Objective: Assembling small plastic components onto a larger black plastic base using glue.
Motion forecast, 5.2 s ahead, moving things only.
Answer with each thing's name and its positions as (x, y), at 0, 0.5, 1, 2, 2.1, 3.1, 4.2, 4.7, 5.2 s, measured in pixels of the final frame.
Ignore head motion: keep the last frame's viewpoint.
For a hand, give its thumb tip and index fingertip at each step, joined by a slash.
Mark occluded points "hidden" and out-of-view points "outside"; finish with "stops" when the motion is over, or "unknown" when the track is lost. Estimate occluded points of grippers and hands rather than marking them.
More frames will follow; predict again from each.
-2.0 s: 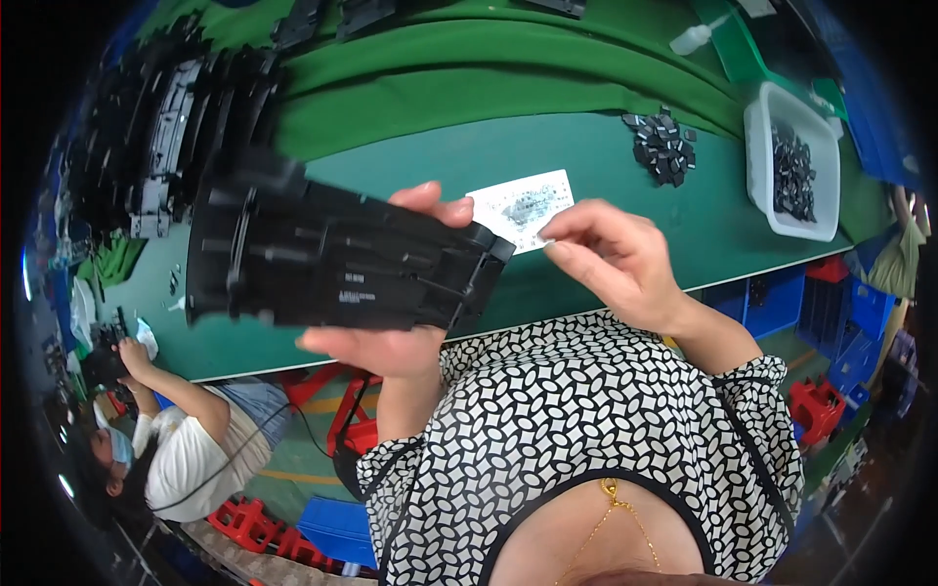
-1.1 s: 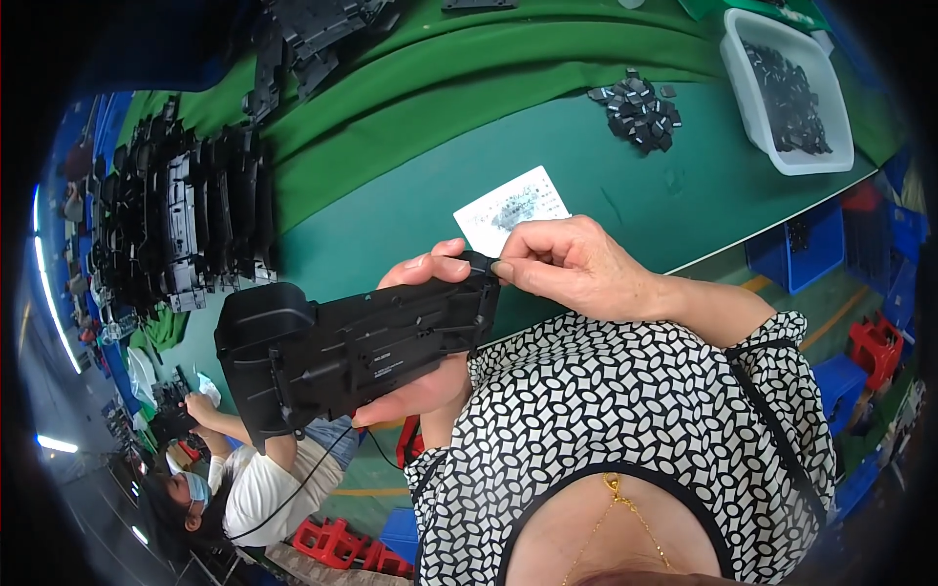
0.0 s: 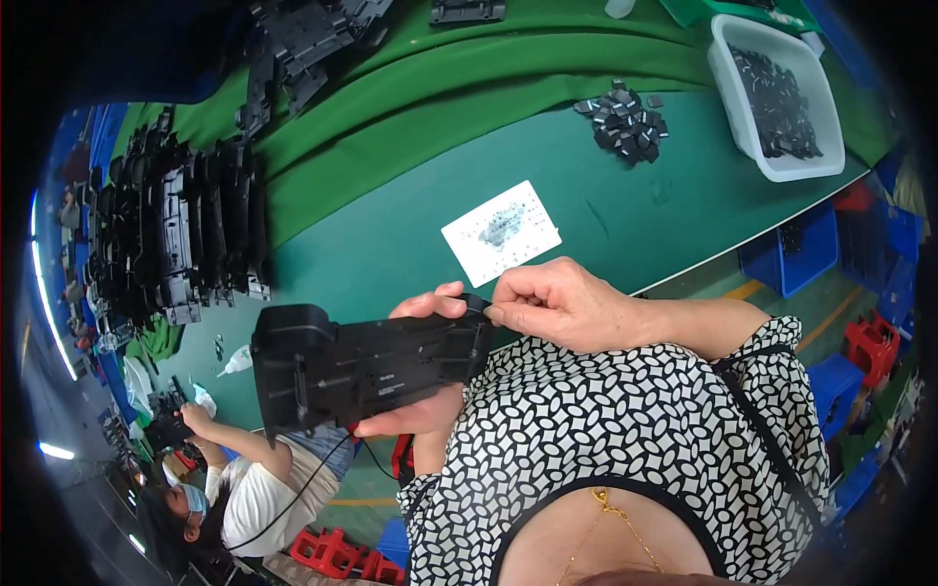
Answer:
black plastic toy car chassis: (374, 366) (344, 313) (358, 282) (351, 263) (349, 262) (342, 262) hidden (344, 263) (343, 262)
small black plastic piece: hidden hidden (656, 152) (526, 217) (513, 226) (495, 227) (479, 233) (483, 235) (486, 229)
left hand: (354, 439)/(380, 310) (295, 356)/(320, 267) (304, 334)/(319, 243) (299, 314)/(327, 225) (297, 310)/(329, 224) (299, 306)/(331, 219) unknown
right hand: (496, 319)/(513, 322) (622, 196)/(621, 192) (663, 159)/(667, 144) (553, 218)/(542, 210) (543, 222)/(525, 217) (532, 227)/(503, 226) (507, 233)/(490, 226) (509, 232)/(494, 228) (508, 225)/(496, 220)

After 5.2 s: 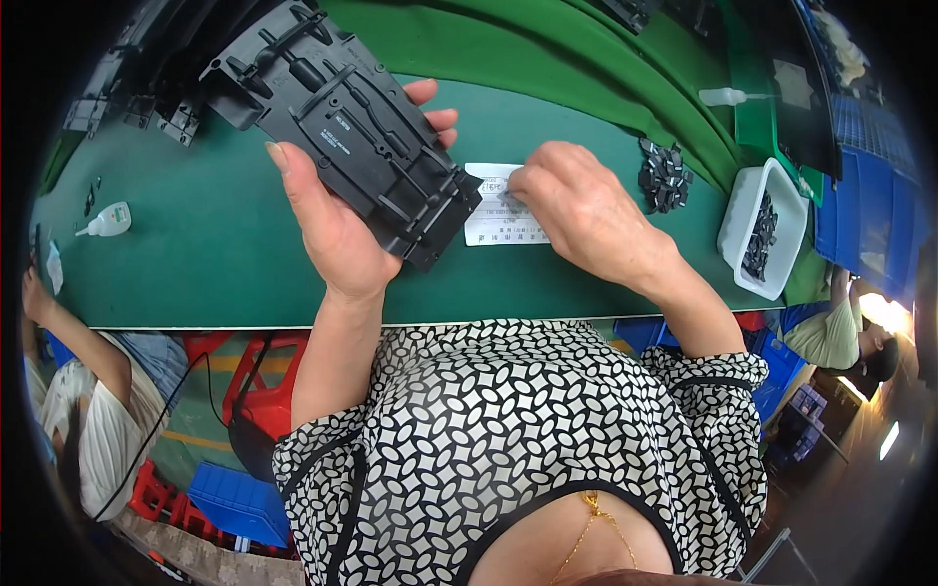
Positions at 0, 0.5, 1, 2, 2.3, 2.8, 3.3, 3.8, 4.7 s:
small black plastic piece: (511, 190) (523, 189) (519, 198) (519, 203) (517, 211) (545, 195) (535, 209) (534, 205) (579, 191)
right hand: (537, 199)/(530, 188) (543, 195)/(553, 191) (537, 203)/(547, 201) (538, 210)/(545, 205) (540, 214)/(547, 208) (559, 205)/(568, 204) (556, 212)/(567, 209) (554, 213)/(564, 212) (585, 195)/(592, 198)

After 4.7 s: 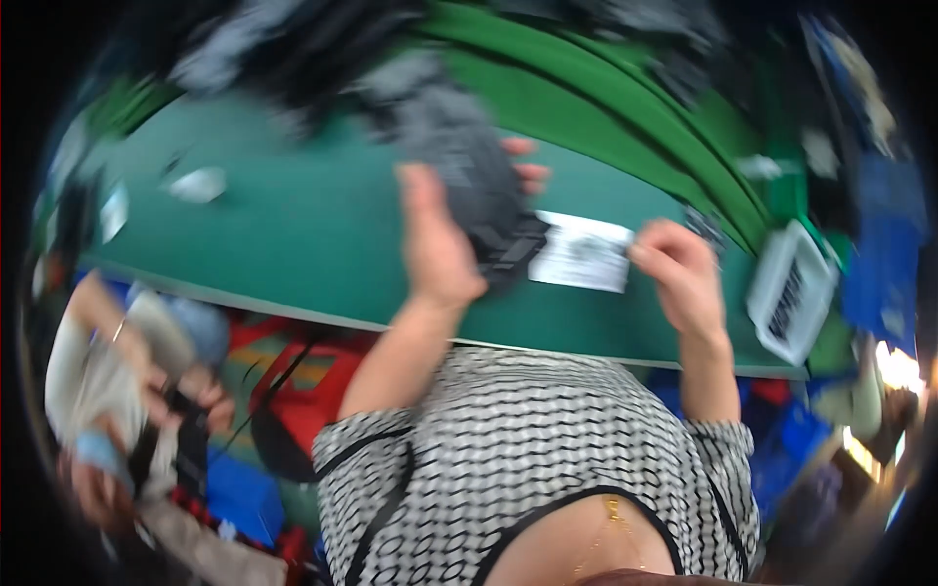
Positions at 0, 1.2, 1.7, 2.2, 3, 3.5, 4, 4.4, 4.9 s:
black plastic toy car chassis: (462, 164) (477, 179) (484, 177) (498, 172) (484, 183) stops
small black plastic piece: (629, 249) (619, 248) (621, 251) (647, 240) (629, 239) (613, 259) (586, 265) (591, 261) (611, 248)
left hand: (393, 164)/(506, 139) (434, 171)/(505, 139) (439, 165)/(508, 136) (459, 153)/(520, 133) (433, 158)/(519, 148) (432, 166)/(515, 139) stops
right hand: (633, 252)/(639, 256) (629, 249)/(629, 246) (635, 251)/(635, 250) (657, 248)/(656, 244) (640, 251)/(641, 241) (620, 273)/(624, 266) (605, 283)/(602, 271) (609, 284)/(605, 268) (623, 253)/(616, 248)

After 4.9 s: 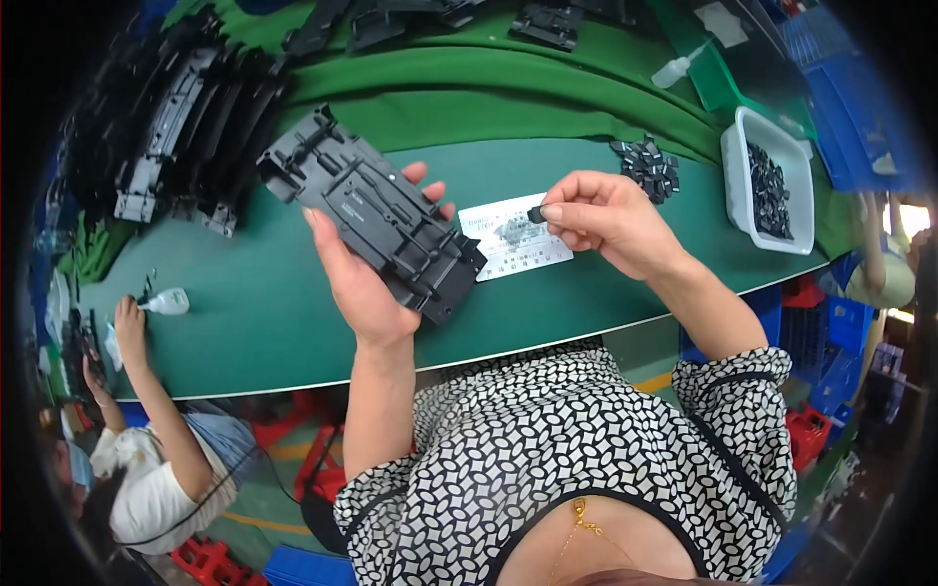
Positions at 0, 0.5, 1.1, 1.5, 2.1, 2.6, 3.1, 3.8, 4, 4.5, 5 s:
black plastic toy car chassis: (374, 212) (371, 218) (382, 205) (381, 204) (380, 204) (379, 202) (326, 218) (320, 248) (322, 245) (346, 219) (339, 217)
small black plastic piece: (536, 214) (525, 226) (441, 304) (438, 306) (438, 306) (437, 305) (422, 298) (438, 302) (433, 299) hidden hidden
right hand: (550, 213)/(544, 212) (537, 223)/(538, 225) (473, 301)/(454, 296) (479, 306)/(453, 302) (483, 316)/(456, 301) (481, 313)/(457, 300) (475, 284)/(473, 283) (446, 302)/(453, 311) (445, 306)/(453, 312) (460, 240)/(448, 220) (453, 252)/(443, 233)

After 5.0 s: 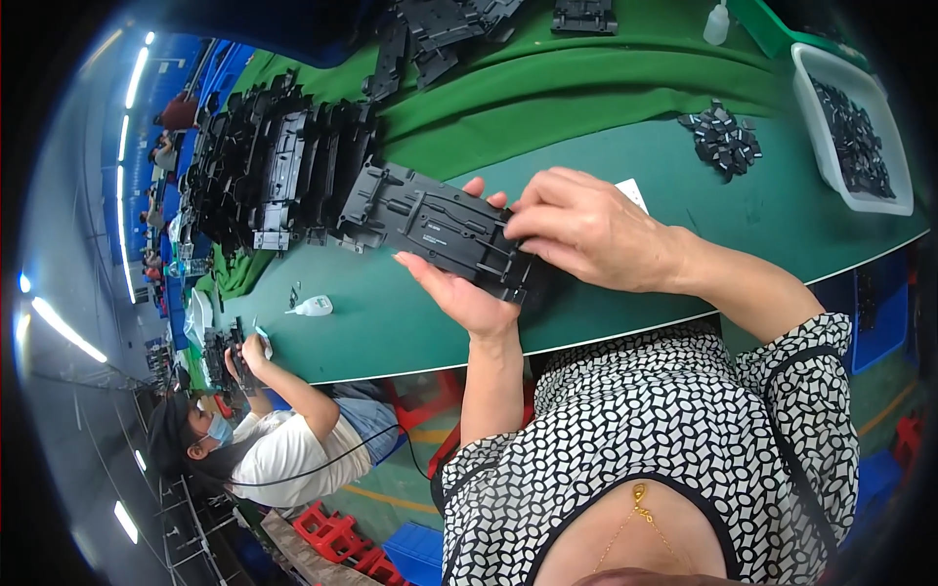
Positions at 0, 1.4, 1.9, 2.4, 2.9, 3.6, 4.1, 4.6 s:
black plastic toy car chassis: (443, 230) (445, 213) (463, 228) (476, 232) (476, 223) (476, 222) (490, 234) (486, 250)
left hand: (396, 261)/(433, 189) (411, 245)/(459, 182) (422, 255)/(462, 189) (439, 254)/(494, 187) (438, 247)/(475, 186) (465, 234)/(485, 182) (473, 243)/(504, 183) (455, 264)/(488, 191)
right hand: (540, 247)/(527, 233) (538, 278)/(528, 258) (449, 200)/(420, 170) (449, 207)/(448, 167) (448, 214)/(439, 169) (443, 207)/(438, 182) (466, 187)/(465, 161) (477, 197)/(448, 166)

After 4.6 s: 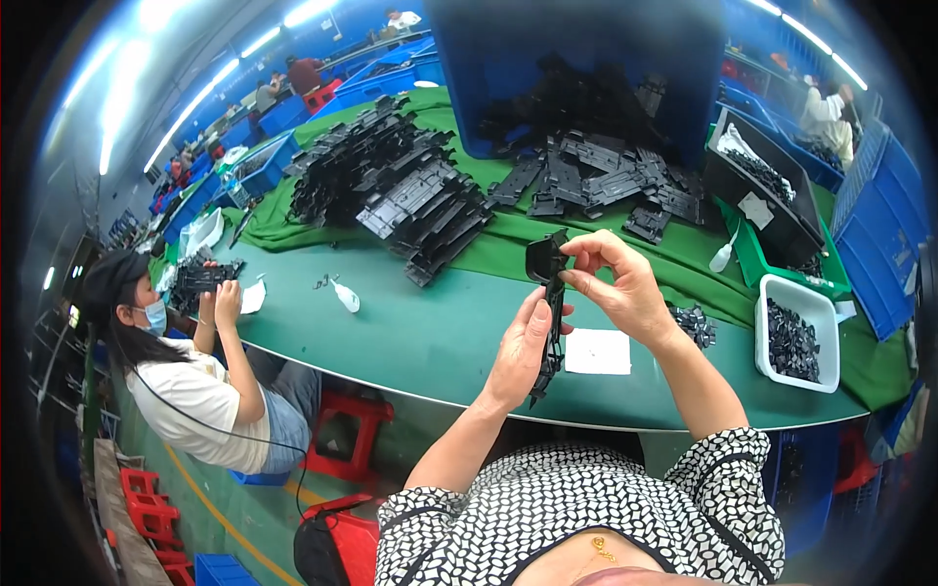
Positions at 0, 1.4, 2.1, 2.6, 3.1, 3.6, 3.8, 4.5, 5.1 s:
black plastic toy car chassis: (551, 311) (505, 263) (401, 109) (441, 125) (441, 125) hidden hidden hidden hidden
black plastic toy car chassis: (566, 176) (566, 176) (566, 176) (566, 176) (566, 176) (580, 131) (546, 113) (581, 241) (528, 321)
left hand: (538, 304)/(559, 287) (465, 265)/(531, 253) (400, 155)/(385, 131) (402, 163)/(398, 137) (518, 178)/(544, 163) (533, 134)/(539, 127) (505, 115)/(508, 117) (512, 271)/(521, 264) (463, 326)/(539, 319)
right hand: (568, 278)/(566, 254) (551, 364)/(539, 350) (570, 348)/(570, 334) (567, 343)/(569, 328) (561, 347)/(564, 338) (560, 339)/(567, 334) (559, 342)/(564, 337) (639, 256)/(635, 238) (631, 303)/(634, 268)

